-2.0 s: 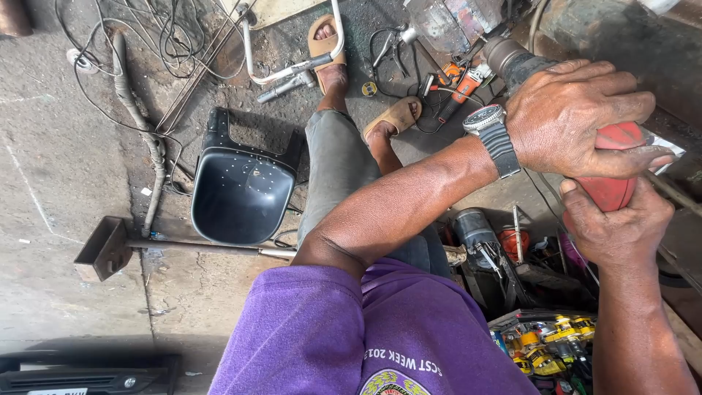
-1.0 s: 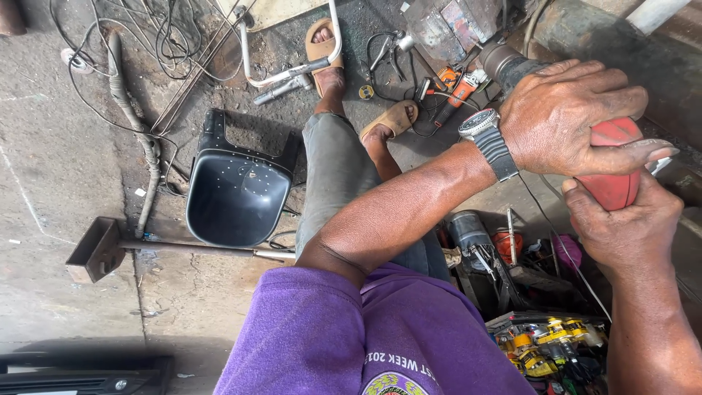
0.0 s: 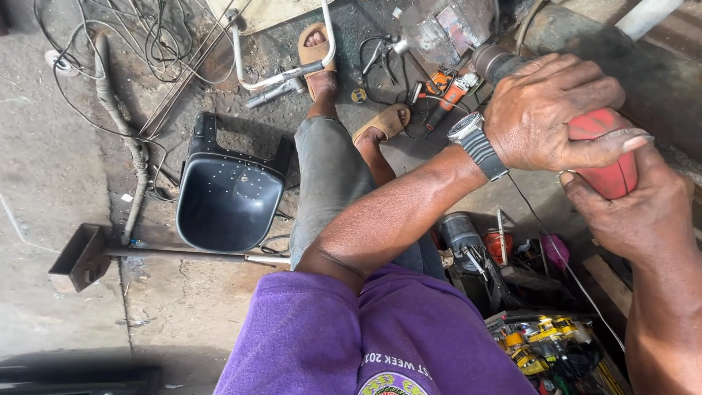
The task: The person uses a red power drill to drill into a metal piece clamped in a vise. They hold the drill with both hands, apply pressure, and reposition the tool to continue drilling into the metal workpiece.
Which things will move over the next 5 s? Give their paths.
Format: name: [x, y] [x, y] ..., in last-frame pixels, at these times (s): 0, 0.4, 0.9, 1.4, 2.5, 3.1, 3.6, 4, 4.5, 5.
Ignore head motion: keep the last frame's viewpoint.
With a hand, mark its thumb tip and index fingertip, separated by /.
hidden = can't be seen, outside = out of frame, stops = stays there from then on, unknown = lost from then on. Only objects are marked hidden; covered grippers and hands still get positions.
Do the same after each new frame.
red power drill: [562, 112] [551, 117] [555, 110] [558, 110] [547, 118] [544, 119] [543, 122] stops
left hand: [640, 137]/[610, 108] [624, 147]/[600, 119] [627, 141]/[604, 104] [632, 146]/[611, 104] [615, 159]/[594, 122] [612, 163]/[591, 124] [610, 165]/[589, 126] [606, 164]/[587, 128] [607, 165]/[586, 126] [597, 169]/[582, 128]
right hand: [569, 176]/[605, 128] [569, 177]/[591, 118] [573, 165]/[598, 113] [572, 161]/[576, 136] [568, 175]/[588, 118] [567, 176]/[590, 116] [559, 175]/[582, 122] [561, 176]/[585, 120] [558, 180]/[588, 121] [556, 180]/[589, 132]

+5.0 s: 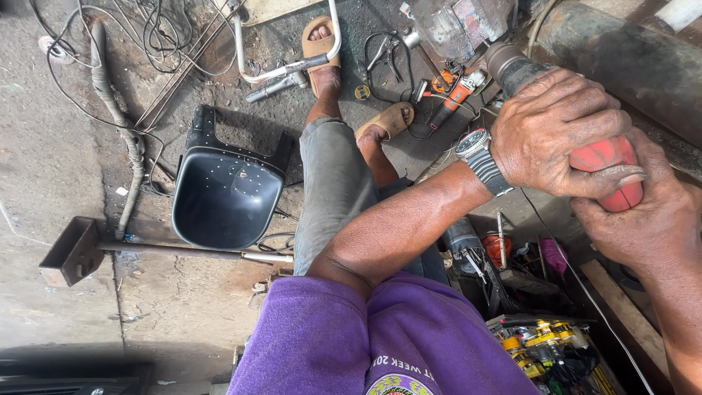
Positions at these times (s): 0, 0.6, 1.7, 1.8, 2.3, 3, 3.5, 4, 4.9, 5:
left hand: [638, 173]/[620, 128] [632, 175]/[620, 128] [628, 178]/[612, 131] [627, 178]/[613, 130] [626, 177]/[615, 128] [625, 175]/[612, 128] stops
right hand: [579, 184]/[619, 133] [575, 185]/[616, 131] [573, 188]/[608, 133] [575, 190]/[600, 142] [578, 188]/[610, 134] [576, 189]/[607, 132] [574, 188]/[619, 129] [573, 187]/[610, 129] [573, 188]/[608, 134] [573, 189]/[613, 131]

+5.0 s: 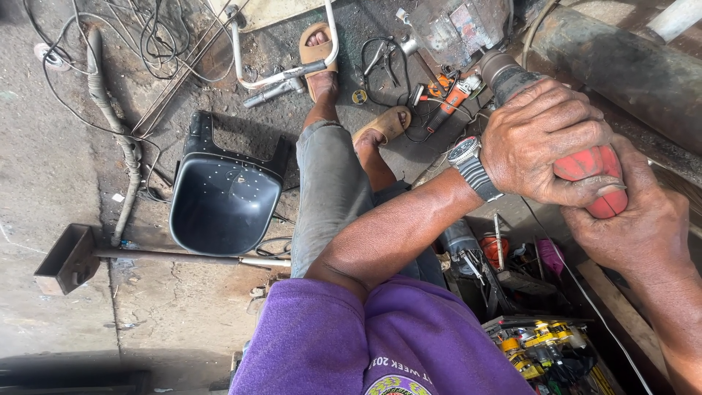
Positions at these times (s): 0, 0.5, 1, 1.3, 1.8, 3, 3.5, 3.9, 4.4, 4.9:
red power drill: [554, 131] [554, 128] [532, 114] [591, 158] [565, 139] [558, 110] [557, 104] [556, 101] [558, 99] [552, 91]
left hand: [616, 182]/[605, 137] [618, 181]/[605, 136] [578, 150]/[570, 116] [680, 224]/[654, 170] [643, 215]/[633, 147] [645, 173]/[632, 108] [641, 164]/[636, 99] [647, 161]/[641, 94] [651, 158]/[648, 86] [640, 138]/[623, 84]
right hand: [570, 194]/[608, 138] [570, 193]/[606, 137] [548, 180]/[583, 111] [605, 223]/[658, 175] [574, 203]/[620, 154] [560, 162]/[588, 155] [559, 162]/[586, 134] [557, 166]/[589, 131] [560, 164]/[587, 117] [564, 152]/[586, 123]

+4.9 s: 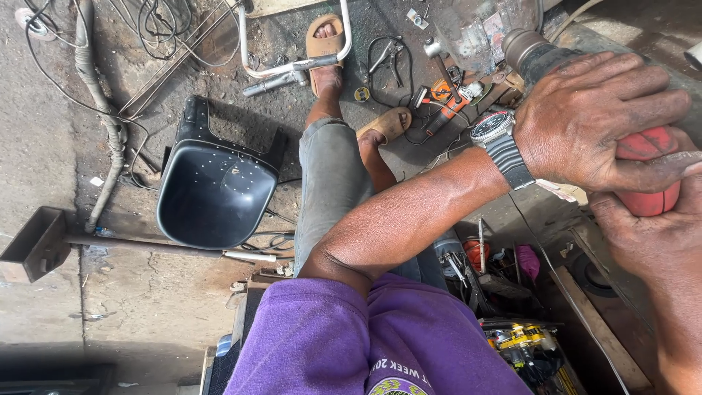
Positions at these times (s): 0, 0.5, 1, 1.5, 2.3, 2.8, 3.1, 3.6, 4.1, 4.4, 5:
red power drill: [599, 114] [595, 115] [601, 109] [605, 108] [591, 115] [588, 116] [586, 116] [583, 117] stops
left hand: [692, 168]/[676, 115] [684, 177]/[654, 128] [699, 165]/[673, 113] outside/[675, 113] [686, 173]/[652, 126] [673, 177]/[650, 126] [674, 171]/[650, 125] [658, 178]/[642, 124] [654, 179]/[642, 129] [648, 179]/[640, 129] [643, 184]/[639, 132]
right hand: [600, 174]/[627, 147] [589, 176]/[619, 157] [604, 169]/[630, 154] [606, 169]/[630, 150] [598, 186]/[650, 130] [595, 185]/[658, 126] [595, 188]/[656, 128] [595, 187]/[649, 127] [589, 187]/[634, 135] [592, 185]/[635, 135] [587, 191]/[631, 135]

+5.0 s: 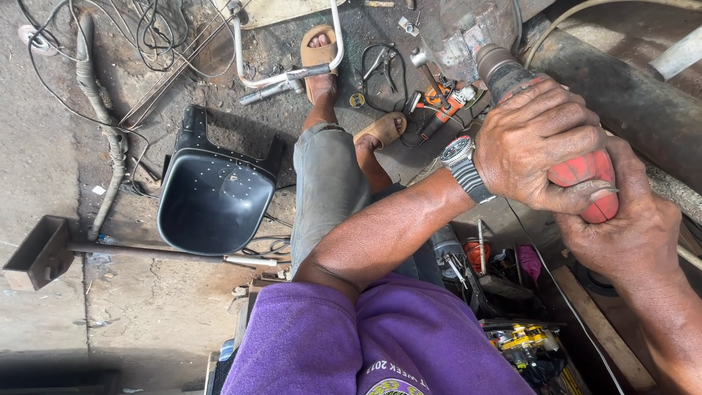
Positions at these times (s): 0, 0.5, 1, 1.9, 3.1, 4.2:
red power drill: [548, 129] [551, 127] [550, 130] [543, 53] [499, 266] [413, 92]
left hand: [604, 190]/[600, 141] [605, 191]/[597, 144] [604, 194]/[598, 146] [599, 136]/[584, 103] [509, 242]/[508, 220] [397, 128]/[397, 132]
right hand: [562, 195]/[600, 142] [564, 198]/[602, 142] [565, 195]/[603, 142] [557, 170]/[599, 108] [468, 248]/[491, 236] [409, 107]/[402, 103]

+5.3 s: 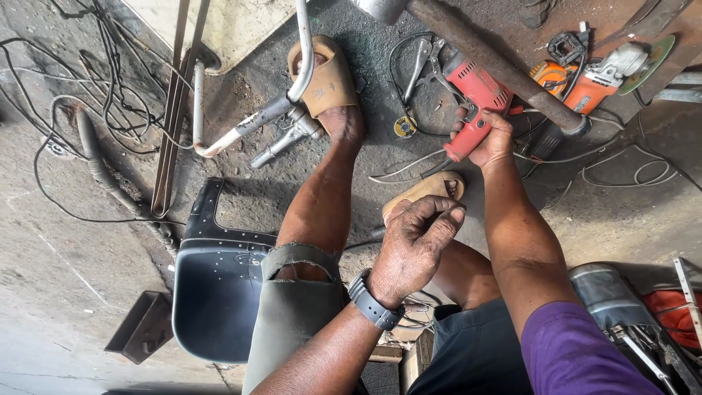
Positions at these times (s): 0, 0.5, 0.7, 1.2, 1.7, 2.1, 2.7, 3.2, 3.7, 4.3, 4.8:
red power drill: [478, 90] [460, 93] [454, 96] stops
small metal bracket with tube: hidden hidden hidden hidden hidden hidden hidden hidden hidden [481, 359] [490, 94]
metal vise handle: [499, 64] [499, 64] [499, 64] [503, 62] [488, 73] outside hidden hidden hidden hidden hidden
left hand: [461, 213]/[462, 214] [466, 194]/[464, 205] [435, 169]/[444, 184] [406, 148]/[437, 106] [448, 29]/[577, 39] outside unknown
right hand: [484, 108]/[468, 104] [455, 133]/[461, 131] [533, 98]/[514, 92] [551, 112]/[540, 101] [542, 110]/[563, 171] unknown

